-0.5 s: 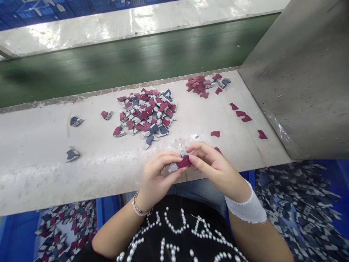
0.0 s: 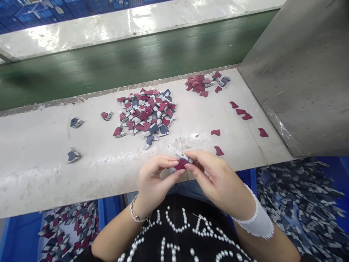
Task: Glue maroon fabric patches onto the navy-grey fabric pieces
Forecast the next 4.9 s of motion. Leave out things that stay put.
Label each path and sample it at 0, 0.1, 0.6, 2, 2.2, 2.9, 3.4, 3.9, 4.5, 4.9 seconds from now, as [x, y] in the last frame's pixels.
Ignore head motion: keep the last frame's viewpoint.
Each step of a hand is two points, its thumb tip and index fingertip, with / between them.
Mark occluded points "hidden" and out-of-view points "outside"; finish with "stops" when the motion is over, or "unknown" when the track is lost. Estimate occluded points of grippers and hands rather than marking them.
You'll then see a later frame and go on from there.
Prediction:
navy-grey fabric piece: [183, 159] [182, 160] [182, 173] hidden hidden hidden hidden hidden hidden hidden
navy-grey fabric piece: [76, 123] [76, 123] [76, 123] [84, 128] [107, 148] [171, 172] [171, 174] [172, 172] [175, 171] [176, 171]
translucent glue bottle: [194, 140] [194, 140] [194, 140] [197, 141] [210, 152] [215, 189] [213, 190] [212, 195] [221, 198] [225, 202]
left hand: [181, 171]/[176, 165] [183, 172]/[179, 161] [187, 181]/[182, 179] [81, 132]/[81, 131] [104, 149]/[105, 146] [184, 185]/[171, 166] [185, 185]/[174, 168] [183, 183]/[173, 166] [184, 183]/[176, 165] [183, 183]/[177, 166]
right hand: [189, 163]/[181, 161] [189, 165]/[180, 162] [185, 176]/[182, 180] [196, 142]/[192, 132] [200, 157]/[199, 146] [189, 192]/[202, 180] [188, 191]/[197, 184] [185, 196]/[197, 188] [189, 199]/[204, 191] [193, 201]/[209, 194]

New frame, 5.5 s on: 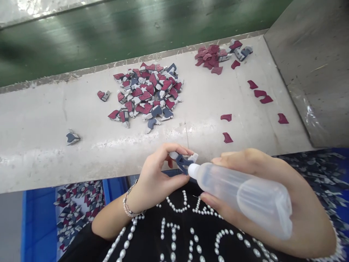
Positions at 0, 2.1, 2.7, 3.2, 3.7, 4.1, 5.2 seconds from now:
navy-grey fabric piece: [183, 162] hidden hidden [123, 137] [184, 149] [182, 151] [185, 146]
maroon fabric patch: [228, 138] hidden hidden [223, 139] [211, 143] [212, 156] [189, 148]
translucent glue bottle: [243, 196] hidden hidden [191, 125] stops

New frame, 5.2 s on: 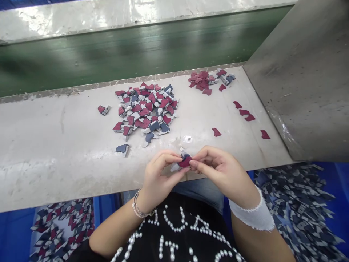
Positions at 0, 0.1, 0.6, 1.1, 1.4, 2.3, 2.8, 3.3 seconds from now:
navy-grey fabric piece: [182, 161] [182, 161] [184, 167] [184, 168] [187, 167] [191, 180] [185, 184] [183, 188]
maroon fabric patch: [185, 162] [185, 162] [187, 173] [186, 174] [184, 177] [189, 191] hidden hidden
left hand: [186, 170]/[182, 161] [185, 170]/[183, 162] [186, 180]/[183, 173] [188, 181]/[183, 174] [186, 181]/[181, 178] [190, 197]/[184, 193] [184, 192]/[184, 176] [184, 195]/[185, 185]
right hand: [190, 160]/[192, 165] [189, 160]/[192, 165] [190, 164]/[185, 167] [192, 166]/[187, 172] [189, 169]/[187, 176] [194, 184]/[192, 188] [198, 190]/[186, 187] [193, 193]/[187, 193]

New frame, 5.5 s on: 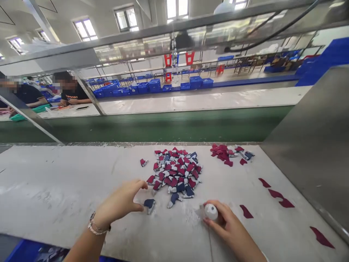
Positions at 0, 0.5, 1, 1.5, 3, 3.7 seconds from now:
navy-grey fabric piece: [149, 205] [173, 209] [180, 208] [196, 228] [205, 245] [205, 247]
translucent glue bottle: [209, 213] [231, 225] [269, 241] [246, 236] outside outside
left hand: [145, 203]/[151, 190] [168, 207]/[172, 196] [180, 201]/[178, 208] [201, 224]/[198, 221] outside/[206, 237] outside/[204, 239]
right hand: [206, 215]/[205, 204] [223, 227]/[219, 212] [264, 247]/[254, 239] [229, 239]/[229, 223] outside/[232, 261] outside

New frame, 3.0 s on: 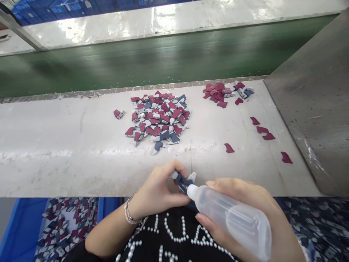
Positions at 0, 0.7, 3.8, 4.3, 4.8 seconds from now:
navy-grey fabric piece: [185, 182] [184, 183] hidden hidden [187, 173]
maroon fabric patch: [229, 148] [229, 148] hidden hidden [201, 188]
translucent glue bottle: [232, 217] [243, 231] hidden hidden [202, 151]
right hand: [198, 210]/[212, 209] [207, 223]/[222, 225] unknown

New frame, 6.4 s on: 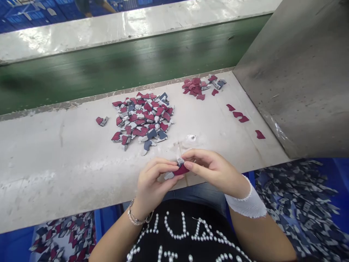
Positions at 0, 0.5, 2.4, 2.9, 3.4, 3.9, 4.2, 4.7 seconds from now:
pile of maroon and navy-grey fabric pieces: [143, 119] [143, 119] [143, 119] [142, 122] [106, 131] [61, 157] [45, 174] [29, 194]
left hand: [180, 176]/[178, 168] [181, 179]/[179, 172] [141, 138]/[123, 123] [173, 142]/[152, 120] [128, 149]/[124, 137] [87, 172]/[69, 161] [10, 184]/[8, 174] [11, 195]/[13, 186]
right hand: [184, 162]/[179, 164] [182, 163]/[184, 173] [185, 137]/[184, 133] unknown

